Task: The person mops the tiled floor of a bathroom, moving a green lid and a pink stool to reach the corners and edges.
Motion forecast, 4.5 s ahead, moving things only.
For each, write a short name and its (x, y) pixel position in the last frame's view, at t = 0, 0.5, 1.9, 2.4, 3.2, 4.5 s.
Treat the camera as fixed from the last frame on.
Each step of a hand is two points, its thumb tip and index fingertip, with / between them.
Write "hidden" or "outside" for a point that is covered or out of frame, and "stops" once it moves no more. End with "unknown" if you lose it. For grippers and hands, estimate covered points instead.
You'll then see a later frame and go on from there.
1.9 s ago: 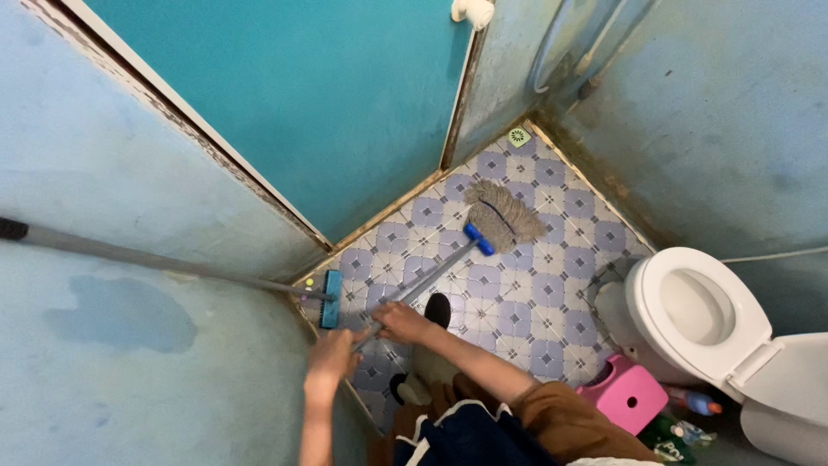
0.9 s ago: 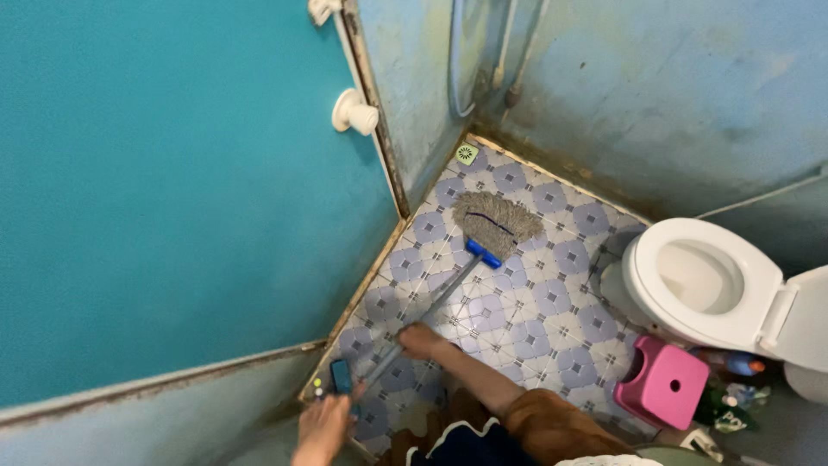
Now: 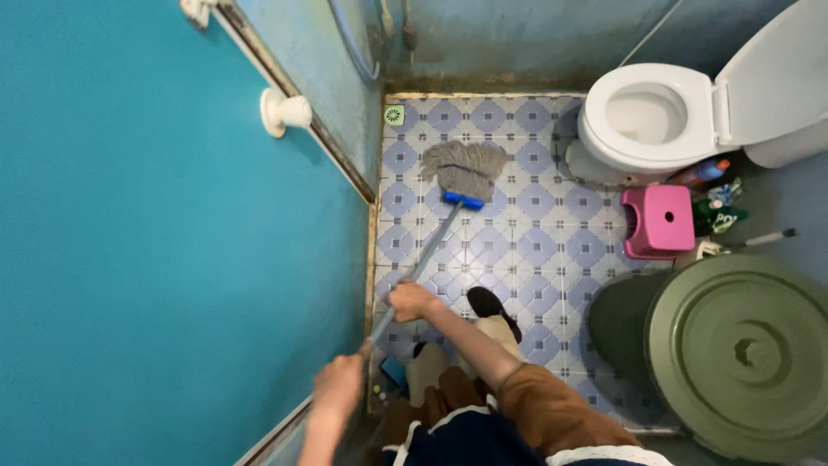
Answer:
string mop with grey handle and blue clamp: (462, 202) (489, 235) (528, 238) (476, 259) (525, 226) (518, 276)
left hand: (349, 365)/(354, 360) (373, 366)/(383, 348) (415, 348)/(426, 333) (346, 393)/(341, 377) (375, 313)/(382, 305) (348, 366)/(362, 348)
right hand: (394, 315)/(402, 309) (410, 327)/(406, 320) (435, 332)/(438, 316) (375, 352)/(378, 347) (409, 298)/(412, 294) (398, 336)/(398, 323)

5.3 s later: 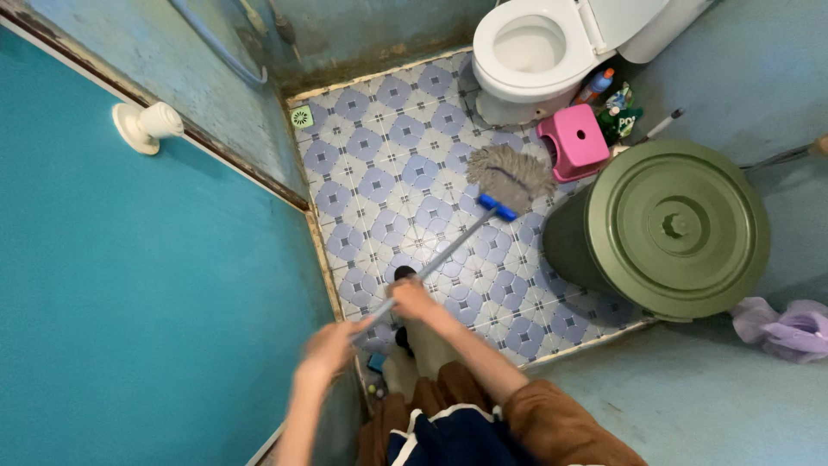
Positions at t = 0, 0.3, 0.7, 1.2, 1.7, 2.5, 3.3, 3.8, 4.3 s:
string mop with grey handle and blue clamp: (497, 208) (448, 239) (488, 207) (505, 156) (513, 105) (477, 53) (476, 30) (488, 93) (503, 133)
left hand: (356, 325)/(356, 339) (298, 381)/(305, 348) (342, 336)/(346, 314) (358, 184)/(360, 181) (372, 85)/(381, 77) outside outside outside (416, 30)/(424, 48)
right hand: (393, 307)/(394, 300) (338, 335)/(333, 319) (380, 303)/(379, 294) (392, 187)/(392, 176) (412, 113)/(416, 106) (368, 36)/(373, 34) outside (405, 29)/(412, 28) (430, 73)/(438, 74)

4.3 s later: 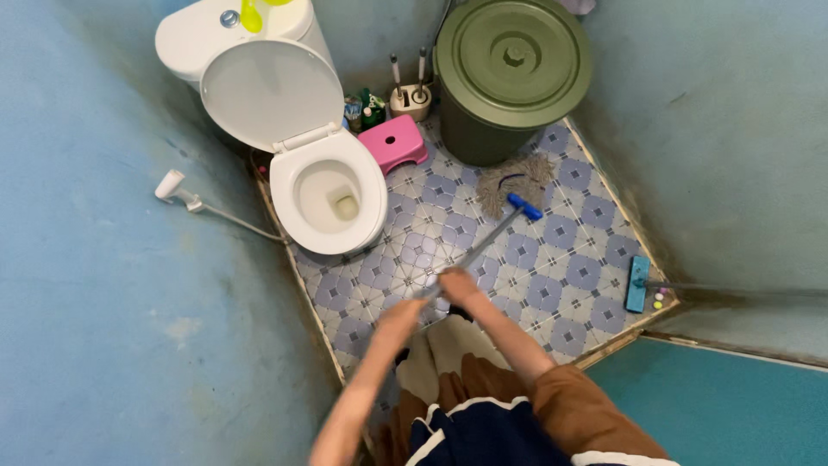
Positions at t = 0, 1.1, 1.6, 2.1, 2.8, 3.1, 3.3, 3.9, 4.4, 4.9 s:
string mop with grey handle and blue clamp: (523, 207) (554, 184) (473, 251) (561, 232) (497, 251) (553, 232) (571, 225) (459, 229) (477, 201) (410, 244)
left hand: (415, 313)/(428, 301) (462, 290)/(471, 276) (314, 377)/(324, 353) (449, 300)/(459, 294) (333, 368)/(333, 349) (417, 332)/(437, 319) (459, 297)/(468, 288) (341, 383)/(346, 361) (390, 309)/(393, 305) (314, 403)/(308, 386)
right hand: (440, 291)/(438, 283) (471, 273)/(471, 258) (351, 353)/(349, 343) (457, 297)/(459, 283) (356, 348)/(358, 339) (435, 325)/(432, 319) (471, 288)/(468, 277) (360, 357)/(354, 346) (413, 290)/(401, 275) (343, 369)/(327, 364)

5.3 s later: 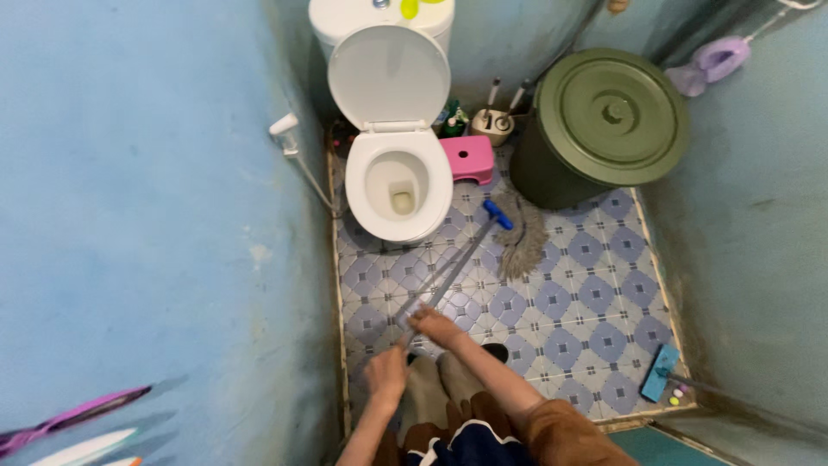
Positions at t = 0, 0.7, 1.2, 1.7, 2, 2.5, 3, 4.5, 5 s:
string mop with grey handle and blue clamp: (497, 215) (484, 237) (513, 205) (501, 231) (530, 235) (581, 285) (611, 250) (591, 313) (506, 273)
left hand: (404, 353)/(399, 354) (381, 386)/(372, 387) (459, 341)/(447, 331) (528, 415)/(511, 409) (597, 381)/(578, 378) (729, 423)/(705, 426) (751, 353)/(729, 360) (761, 356)/(734, 361) (619, 279)/(605, 282)
right hand: (417, 327)/(404, 318) (402, 362)/(387, 355) (461, 306)/(447, 299) (510, 362)/(495, 365) (551, 327)/(538, 334) (664, 376)/(648, 388) (679, 325)/(670, 330) (745, 357)/(737, 361) (606, 274)/(593, 290)

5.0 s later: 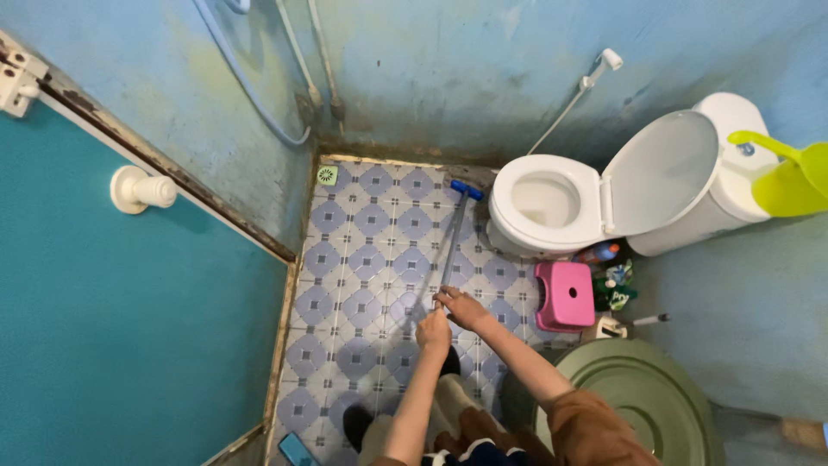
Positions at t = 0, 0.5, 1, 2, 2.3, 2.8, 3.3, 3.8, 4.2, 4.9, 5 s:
string mop with grey handle and blue clamp: (466, 192) (439, 259) (426, 262) (398, 298) (410, 231) (404, 241) (393, 273) (386, 233) (357, 318) (365, 220) (360, 234)
left hand: (439, 313)/(438, 304) (341, 414)/(341, 404) (400, 428)/(392, 411) outside (394, 384)/(389, 355) (350, 386)/(346, 384) (385, 454)/(382, 448) (339, 337)/(338, 343) outside (351, 318)/(354, 327) (326, 342)/(326, 346)
right hand: (444, 313)/(431, 294) (355, 407)/(345, 392) (390, 413)/(380, 409) outside (397, 378)/(379, 360) (362, 384)/(345, 372) (383, 453)/(388, 443) (392, 351)/(367, 318) outside/(280, 463) (416, 353)/(389, 329) (402, 364)/(378, 340)

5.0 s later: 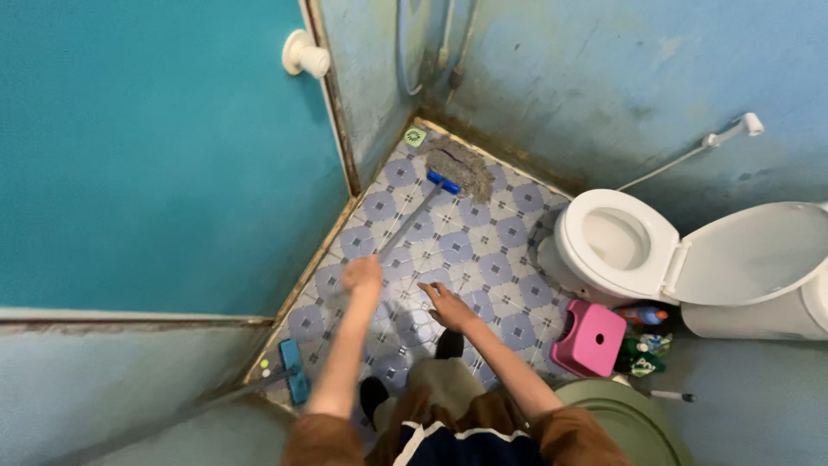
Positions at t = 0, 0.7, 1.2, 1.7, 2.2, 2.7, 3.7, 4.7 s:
string mop with grey handle and blue clamp: (442, 183) (389, 247) (417, 170) (353, 247) (379, 183) (398, 146) (379, 205) (365, 238)
left hand: (374, 261)/(370, 266) (307, 405)/(293, 406) (365, 267)/(361, 280) (232, 384)/(225, 393) (328, 314)/(318, 317) (334, 244)/(332, 249) (306, 332)/(299, 322) (289, 398)/(275, 396)
right hand: (429, 312)/(417, 280) (312, 401)/(297, 393) (416, 300)/(396, 273) (258, 376)/(241, 362) (333, 304)/(319, 293) (381, 250)/(361, 222) (325, 301)/(316, 300) (302, 373)/(298, 363)

